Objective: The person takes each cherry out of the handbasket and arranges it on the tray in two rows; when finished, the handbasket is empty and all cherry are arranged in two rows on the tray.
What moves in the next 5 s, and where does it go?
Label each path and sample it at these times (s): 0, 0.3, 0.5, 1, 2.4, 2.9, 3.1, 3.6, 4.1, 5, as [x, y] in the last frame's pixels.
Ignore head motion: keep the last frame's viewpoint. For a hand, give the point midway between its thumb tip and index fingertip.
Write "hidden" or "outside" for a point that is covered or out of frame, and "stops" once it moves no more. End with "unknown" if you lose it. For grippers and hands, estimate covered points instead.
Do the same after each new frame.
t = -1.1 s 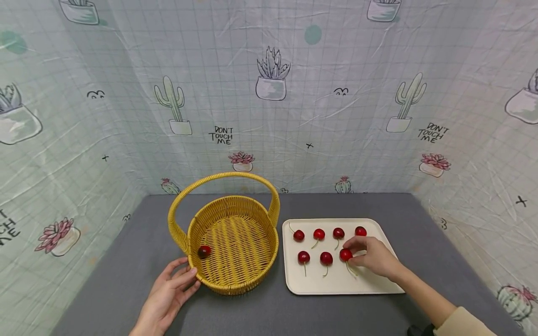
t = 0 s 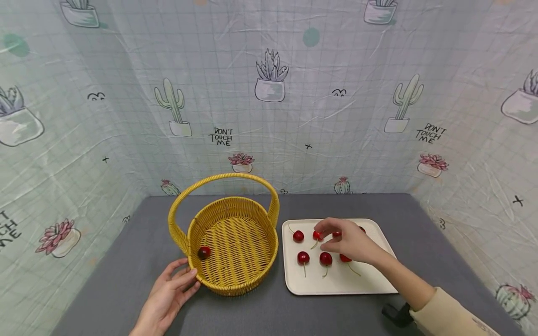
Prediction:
dark red cherry: [204, 252] [204, 252] [204, 252] [204, 252] [204, 252] [204, 252] [204, 252] [204, 252] [206, 258] [224, 248]
right hand: [316, 241] [297, 241] [286, 242] [260, 240] [217, 253] [208, 256] [207, 257] [203, 257] [201, 263] [222, 253]

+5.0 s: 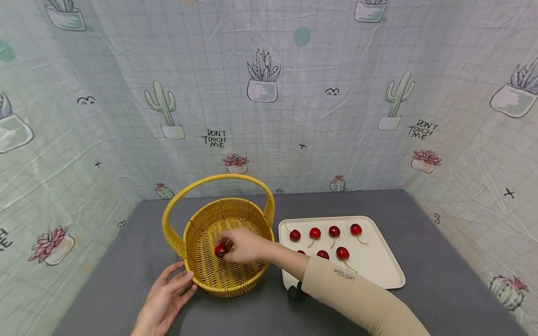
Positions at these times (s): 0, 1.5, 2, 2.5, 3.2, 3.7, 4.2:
dark red cherry: [220, 250] [300, 228] [335, 232] [351, 237] [366, 250] [370, 255] [368, 258]
right hand: [219, 255] [299, 233] [333, 236] [350, 241] [365, 255] [368, 260] [366, 263]

